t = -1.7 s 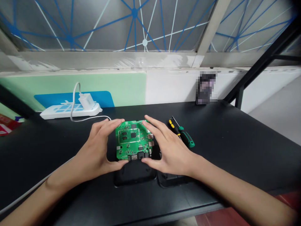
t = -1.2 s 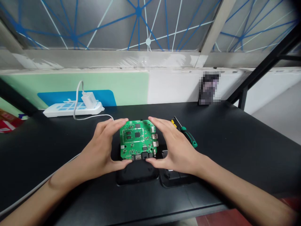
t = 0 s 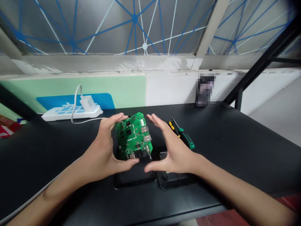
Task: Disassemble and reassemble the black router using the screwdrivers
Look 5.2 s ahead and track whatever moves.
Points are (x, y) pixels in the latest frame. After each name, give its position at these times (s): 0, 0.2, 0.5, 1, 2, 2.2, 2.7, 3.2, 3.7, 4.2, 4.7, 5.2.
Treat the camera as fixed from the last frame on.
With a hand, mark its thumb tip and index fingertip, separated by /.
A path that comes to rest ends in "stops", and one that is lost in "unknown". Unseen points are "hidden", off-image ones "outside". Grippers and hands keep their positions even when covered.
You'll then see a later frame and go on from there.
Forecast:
green circuit board: (134, 137) (139, 142) (139, 154) (135, 153) (138, 143) (138, 144) (136, 144) (136, 142) (136, 141) (135, 146) (132, 146) (135, 160)
left hand: (136, 155)/(125, 113) (139, 162)/(124, 115) (144, 176)/(127, 122) (144, 176)/(124, 121) (131, 156)/(131, 124) (132, 158)/(132, 125) (130, 158)/(129, 124) (129, 156)/(130, 124) (131, 156)/(128, 123) (134, 156)/(139, 131) (135, 160)/(128, 126) (144, 193)/(117, 123)
right hand: (145, 174)/(152, 113) (145, 179)/(150, 115) (142, 186)/(148, 115) (143, 177)/(149, 116) (149, 159)/(147, 121) (149, 160)/(146, 122) (150, 165)/(149, 120) (150, 161)/(152, 116) (148, 159)/(152, 116) (142, 165)/(144, 126) (139, 179)/(149, 120) (139, 196)/(144, 120)

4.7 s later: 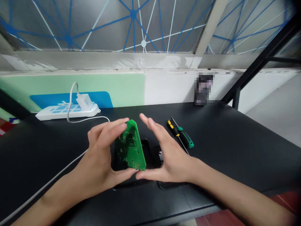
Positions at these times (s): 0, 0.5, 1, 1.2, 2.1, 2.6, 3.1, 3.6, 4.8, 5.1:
green circuit board: (130, 146) (133, 159) (129, 152) (132, 148) (134, 145) (128, 150) (128, 151) (132, 144) (133, 151) (132, 155)
black router housing shell: (143, 160) (143, 160) (143, 160) (143, 160) (143, 160) (143, 160) (143, 160) (143, 160) (130, 174) (128, 169)
left hand: (133, 159)/(127, 124) (143, 193)/(114, 121) (140, 178)/(112, 118) (135, 174)/(110, 114) (124, 158)/(122, 118) (119, 168)/(116, 116) (116, 169)/(117, 119) (118, 166)/(114, 119) (120, 187)/(114, 134) (122, 184)/(114, 133)
right hand: (138, 179)/(148, 118) (137, 196)/(143, 118) (143, 180)/(146, 115) (146, 173)/(148, 115) (150, 162)/(145, 119) (151, 157)/(144, 120) (152, 158)/(145, 119) (153, 153)/(151, 112) (155, 157)/(147, 119) (154, 160)/(145, 122)

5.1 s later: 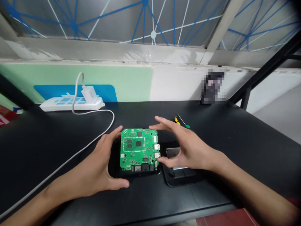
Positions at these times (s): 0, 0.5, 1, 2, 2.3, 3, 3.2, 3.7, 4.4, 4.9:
green circuit board: (139, 150) (139, 152) (140, 153) (139, 155) (138, 157) (138, 158) (138, 159) (138, 162) stops
black router cover with label and metal plate: (181, 168) (181, 168) (181, 168) (181, 168) (181, 168) (181, 168) (181, 168) (181, 168) (182, 162) (168, 133)
left hand: (127, 178)/(120, 127) (128, 176)/(122, 128) (127, 176)/(123, 129) (127, 175)/(129, 134) (126, 179)/(129, 138) (126, 181)/(130, 145) (126, 181)/(131, 145) (123, 185)/(129, 146) (123, 186)/(130, 146) (128, 184)/(125, 129)
right hand: (161, 157)/(155, 117) (160, 158)/(153, 119) (160, 158)/(153, 119) (156, 161)/(152, 120) (155, 162)/(150, 122) (156, 152)/(152, 117) (156, 151)/(152, 119) (186, 153)/(177, 120) (197, 182)/(182, 132) (178, 156)/(175, 104)

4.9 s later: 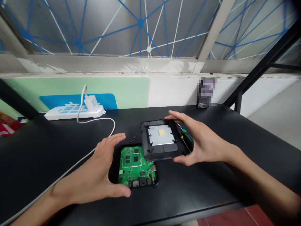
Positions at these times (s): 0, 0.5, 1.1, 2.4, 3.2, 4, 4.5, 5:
black router cover with label and metal plate: (162, 139) (147, 141) (143, 145) (145, 147) (150, 147) (149, 145) (151, 149) (150, 150)
left hand: (129, 189)/(126, 136) (136, 160)/(136, 123) (135, 163)/(132, 124) (135, 164)/(134, 127) (146, 163)/(152, 130) (146, 162)/(152, 127) (151, 179)/(137, 118) (160, 177)/(136, 115)
right hand: (175, 160)/(170, 112) (155, 164)/(151, 117) (154, 171)/(150, 121) (154, 175)/(159, 115) (153, 176)/(157, 122) (155, 179)/(161, 120) (155, 192)/(158, 117) (149, 191)/(154, 118)

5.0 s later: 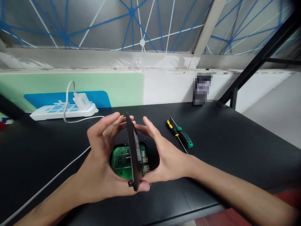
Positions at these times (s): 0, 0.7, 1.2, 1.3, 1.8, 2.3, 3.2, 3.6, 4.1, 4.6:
black router cover with label and metal plate: (135, 153) (129, 145) (129, 146) (129, 146) (130, 150) (130, 162) (130, 165) stops
left hand: (150, 180)/(121, 113) (134, 176)/(106, 107) (121, 168)/(110, 113) (120, 167)/(111, 114) (122, 168)/(123, 123) (114, 187)/(123, 139) (112, 192)/(124, 146) (112, 192)/(123, 145) (111, 190)/(125, 146) (110, 189)/(126, 146)
right hand: (141, 194)/(145, 115) (144, 182)/(152, 110) (145, 177)/(152, 110) (144, 177)/(152, 110) (145, 176)/(148, 114) (147, 195)/(142, 122) (145, 196)/(137, 129) (144, 198)/(136, 129) (144, 199)/(137, 129) (146, 201)/(134, 134)

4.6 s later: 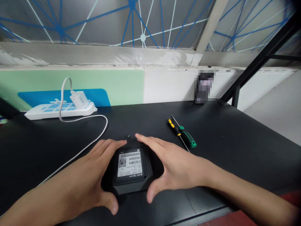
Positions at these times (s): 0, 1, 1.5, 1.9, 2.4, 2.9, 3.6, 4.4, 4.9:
yellow and black screwdriver: (176, 131) (176, 131) (176, 131) (176, 131) (176, 130) (177, 121) (167, 119) (163, 118) (165, 117)
left hand: (109, 192)/(126, 146) (107, 191)/(127, 146) (111, 196)/(126, 146) (112, 207)/(126, 147) (111, 210)/(126, 148) (114, 201)/(124, 147) (115, 204)/(125, 147) stops
right hand: (149, 205)/(135, 134) (144, 200)/(134, 136) (147, 156)/(144, 125) (168, 125)/(172, 116) (168, 126)/(168, 118) (174, 110)/(173, 100) (173, 111)/(177, 102) (170, 112)/(177, 103) (173, 110)/(180, 101)

